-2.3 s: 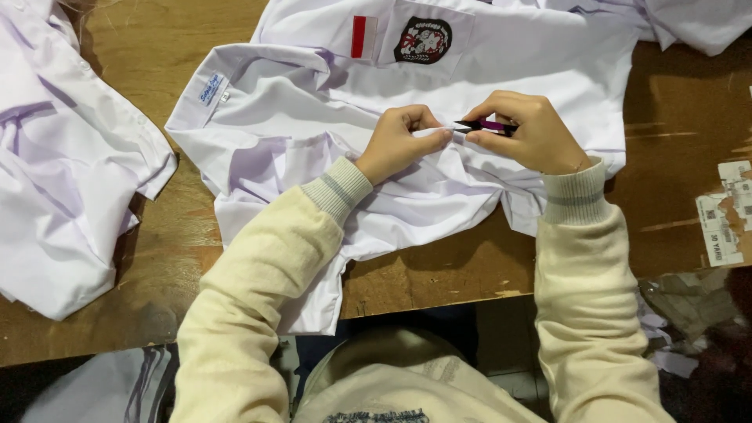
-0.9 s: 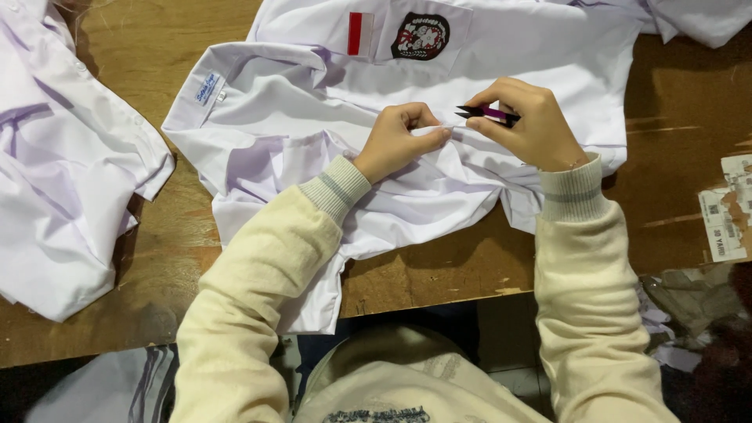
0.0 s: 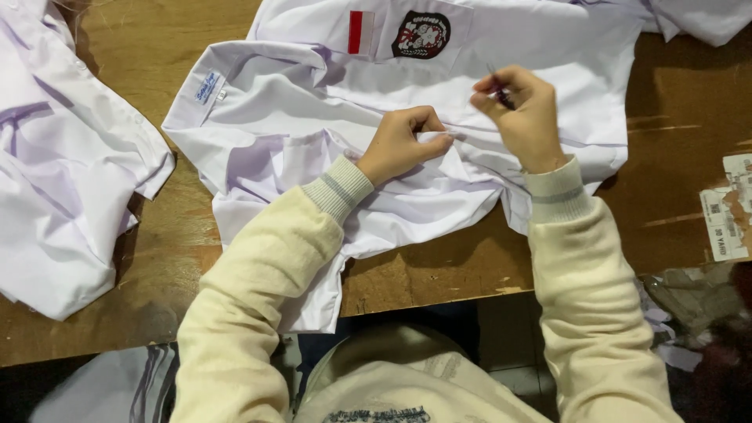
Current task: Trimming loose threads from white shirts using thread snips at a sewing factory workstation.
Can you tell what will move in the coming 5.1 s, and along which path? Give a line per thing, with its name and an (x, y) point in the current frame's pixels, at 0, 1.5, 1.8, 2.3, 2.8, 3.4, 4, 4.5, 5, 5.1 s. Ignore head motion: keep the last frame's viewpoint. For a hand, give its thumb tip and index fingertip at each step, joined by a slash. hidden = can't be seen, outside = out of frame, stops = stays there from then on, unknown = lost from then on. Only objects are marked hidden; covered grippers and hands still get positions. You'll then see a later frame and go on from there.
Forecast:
black and purple thread snips: (502, 94) (478, 127) (476, 128) (476, 131) (475, 132) (492, 114) (560, 69) (668, 65) (485, 110) (484, 108)
left hand: (452, 140)/(437, 141) (448, 140)/(445, 136) (449, 141)/(446, 135) (448, 142)/(447, 137) (446, 143)/(446, 136) (446, 142)/(446, 136) (454, 131)/(446, 131) (448, 127)/(435, 120) (451, 135)/(444, 112) (450, 134)/(443, 112)
right hand: (470, 99)/(480, 87) (467, 134)/(458, 126) (465, 134)/(456, 129) (466, 138)/(457, 134) (467, 138)/(457, 136) (475, 114)/(468, 103) (551, 58)/(595, 5) (629, 67)/(666, 47) (444, 125)/(450, 112) (443, 125)/(450, 113)

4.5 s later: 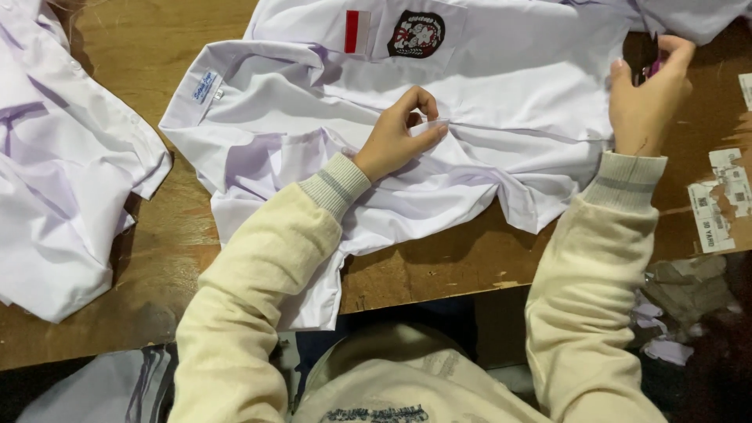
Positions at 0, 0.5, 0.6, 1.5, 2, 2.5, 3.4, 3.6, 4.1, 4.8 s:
white shirt with flag patch and crest: (397, 96) (401, 94) (400, 96) (388, 100) (406, 107) (433, 111) (406, 118) (408, 117) (407, 125) (386, 138)
black and purple thread snips: (656, 63) (479, 108) (479, 106) (487, 104) (481, 122) (529, 80) (573, 80) (610, 134) (616, 204) (599, 289)
left hand: (445, 125)/(431, 118) (447, 133)/(440, 110) (446, 132)/(439, 110) (450, 127)/(432, 99) (435, 111)/(422, 97) (429, 133)/(425, 123) (323, 232)/(324, 240) (320, 238)/(322, 247) (313, 248)/(320, 258) (155, 176)/(162, 155)
right hand: (618, 66)/(653, 46) (440, 123)/(445, 111) (439, 123)/(446, 111) (447, 115)/(458, 106) (451, 146)/(454, 133) (514, 89)/(513, 93) (557, 82)/(549, 90) (582, 135)/(578, 138) (582, 198)/(584, 186) (560, 292)/(567, 288)

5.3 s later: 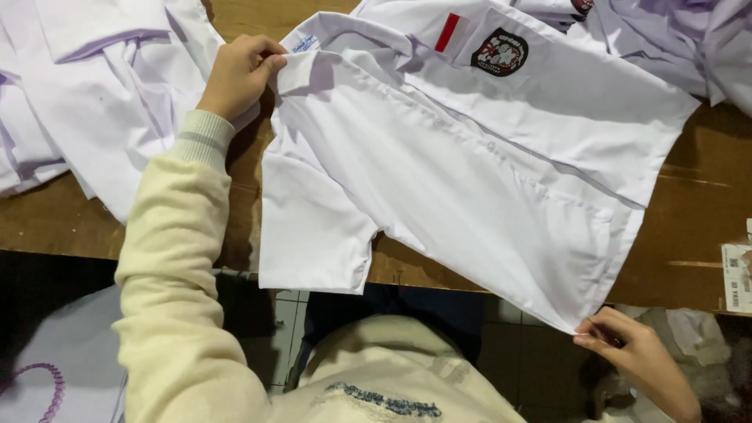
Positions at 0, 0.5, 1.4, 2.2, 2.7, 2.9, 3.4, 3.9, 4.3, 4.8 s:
white shirt with flag patch and crest: (458, 139) (457, 143) (450, 151) (456, 137) (464, 117) stops
black and purple thread snips: (604, 335) (596, 331) (638, 272) (700, 242) (636, 181) (644, 168) (403, 146) (436, 133) stops
left hand: (281, 60)/(285, 58) (282, 60)/(272, 37) (268, 167)/(265, 169) (282, 109)/(276, 68) (310, 86)/(323, 61) (312, 87)/(324, 64) (314, 91)/(324, 68) (316, 91)/(324, 70) (309, 90)/(322, 66) (294, 84)/(292, 49)
right hand: (576, 339)/(583, 342) (569, 339)/(568, 331) (596, 265)/(628, 281) (661, 232)/(680, 240) (621, 182)/(630, 188) (612, 164)/(636, 172) (382, 168)/(405, 144) (407, 151)/(429, 142) (409, 147)/(430, 144) (403, 152)/(432, 145)

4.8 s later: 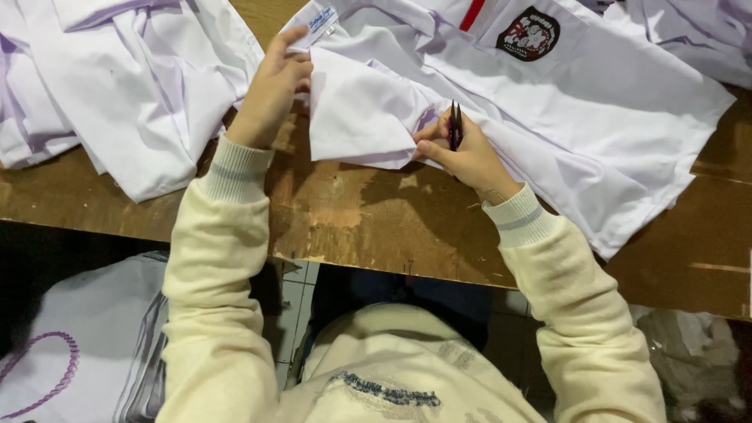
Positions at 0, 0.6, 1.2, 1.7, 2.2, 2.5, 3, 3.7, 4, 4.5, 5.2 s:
black and purple thread snips: (455, 127) (458, 123) (457, 124) (452, 132) (459, 129) (462, 124) (469, 120) (442, 142) (444, 142) (436, 142) (436, 140)
left hand: (308, 68)/(307, 30) (395, 151)/(398, 132) (414, 140)/(405, 135) (414, 143)/(408, 134) (415, 145)/(410, 130) (416, 145)/(410, 131) (417, 141)/(421, 135) (410, 135)/(418, 115) (410, 136)/(418, 114) (411, 139)/(420, 120) (411, 141)/(422, 120)
right hand: (419, 144)/(449, 137) (412, 137)/(441, 132) (415, 134)/(443, 132) (411, 132)/(440, 140) (421, 121)/(447, 132) (425, 118)/(451, 130) (427, 116)/(454, 124) (435, 154)/(427, 127) (428, 145)/(425, 127) (422, 140)/(420, 128) (420, 138)/(418, 130)

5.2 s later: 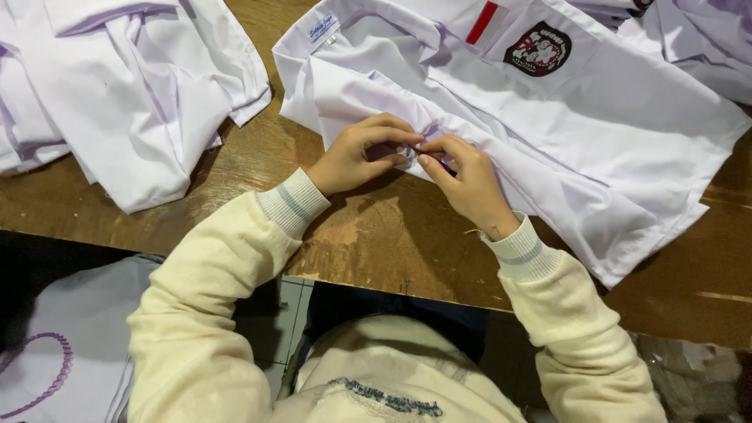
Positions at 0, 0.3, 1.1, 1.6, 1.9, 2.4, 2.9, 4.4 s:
black and purple thread snips: (436, 159) (450, 143) (440, 151) (445, 145) (446, 144) (448, 141) (454, 139) (461, 139)
left hand: (410, 159)/(422, 139) (407, 157)/(417, 123) (410, 158)/(422, 123) (406, 159)/(414, 136) (297, 116)/(293, 111) (268, 8)/(221, 54) (345, 94)/(355, 30) (429, 160)/(426, 132)
right hand: (419, 156)/(418, 147) (439, 140)/(439, 129) (416, 151)/(430, 142) (421, 147)/(431, 139) (423, 144)/(436, 141) (425, 141)/(438, 137) (429, 138)/(440, 135) (434, 133)/(449, 130)

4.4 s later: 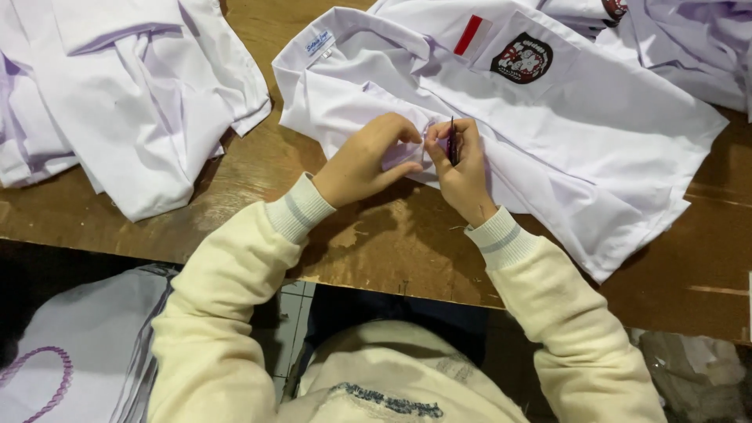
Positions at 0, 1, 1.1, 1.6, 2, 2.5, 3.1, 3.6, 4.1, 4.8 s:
black and purple thread snips: (452, 143) (450, 145) (450, 146) (455, 146) (450, 145) (437, 146) (450, 150) (452, 150) (455, 149) (474, 140)
left hand: (422, 163)/(419, 137) (419, 152)/(413, 133) (416, 151)/(409, 131) (417, 166)/(411, 147) (422, 164)/(413, 155) (411, 145)/(401, 132) (416, 160)/(406, 129) (418, 162)/(408, 139) (420, 162)/(412, 141) (411, 152)/(413, 148)
right hand: (427, 138)/(441, 135) (419, 149)/(442, 137) (418, 151)/(441, 138) (423, 148)/(445, 137) (423, 146)/(438, 137) (426, 143)/(428, 131) (416, 153)/(434, 137) (419, 150)/(436, 139) (427, 144)/(442, 137) (454, 129)/(465, 124)

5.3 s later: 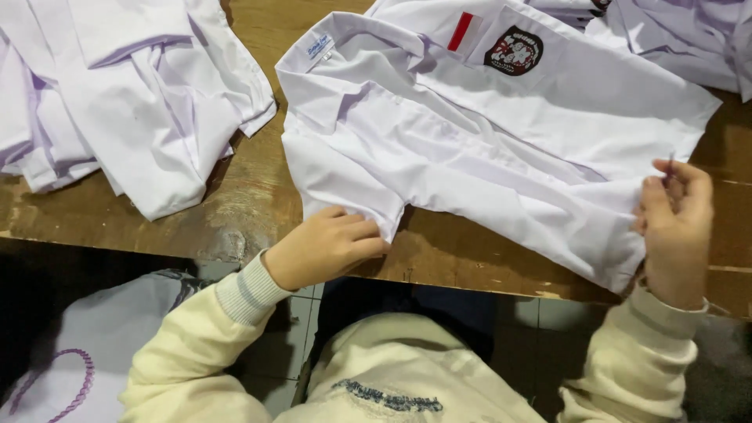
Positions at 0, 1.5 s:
white shirt with flag patch and crest: (476, 135) (473, 165)
black and purple thread snips: (671, 182) (699, 236)
left hand: (371, 243)/(382, 247) (259, 216)/(240, 202)
right hand: (651, 180)/(658, 168) (656, 283)/(699, 270)

